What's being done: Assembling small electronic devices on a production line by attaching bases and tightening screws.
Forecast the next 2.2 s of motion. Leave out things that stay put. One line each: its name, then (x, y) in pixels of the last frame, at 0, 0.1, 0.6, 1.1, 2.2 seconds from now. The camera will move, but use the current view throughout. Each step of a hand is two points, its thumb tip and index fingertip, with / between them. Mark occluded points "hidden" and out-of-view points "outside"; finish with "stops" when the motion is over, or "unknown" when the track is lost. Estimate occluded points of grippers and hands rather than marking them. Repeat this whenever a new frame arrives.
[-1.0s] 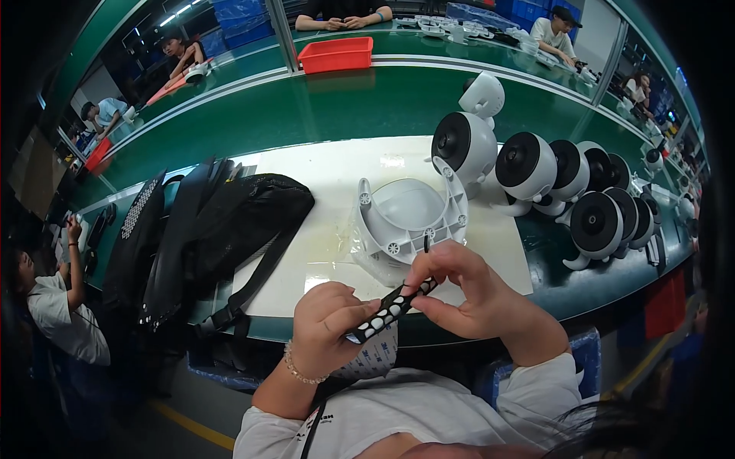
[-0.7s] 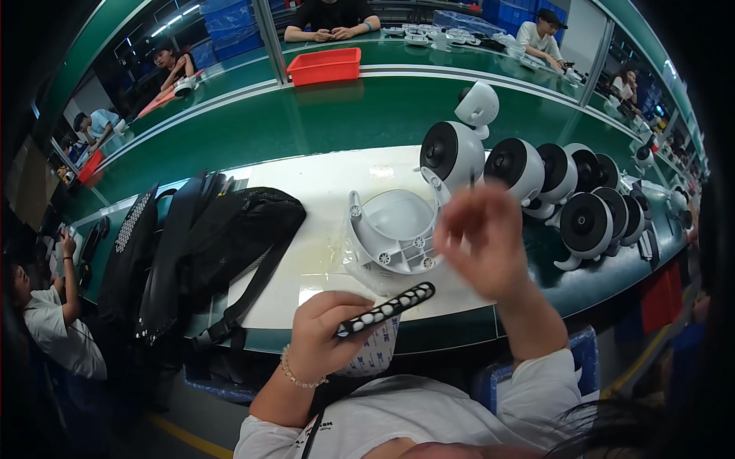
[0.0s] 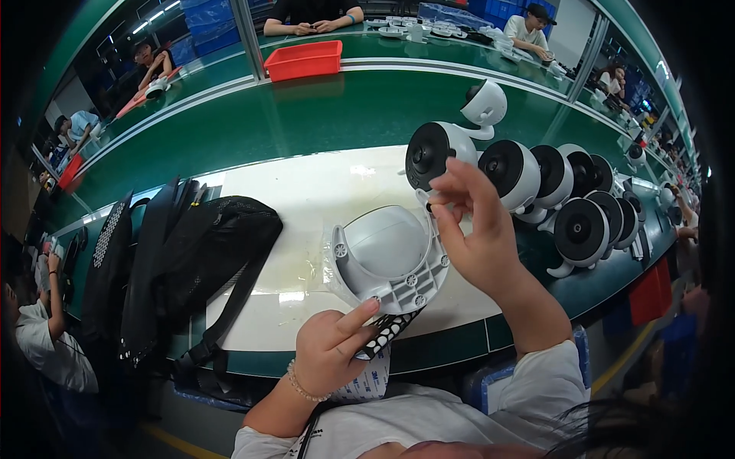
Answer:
white round device with footed base: (388, 255) (388, 255) (381, 261) (354, 261) (371, 259)
small black rubber foot pad: hidden hidden hidden (344, 249) (360, 240)
small black rubber foot pad: hidden hidden (391, 173) (350, 192) (382, 296)
right hand: (441, 211)/(447, 160) (443, 220)/(435, 179) (395, 239)/(394, 179) (360, 252)/(352, 200) (397, 313)/(391, 296)

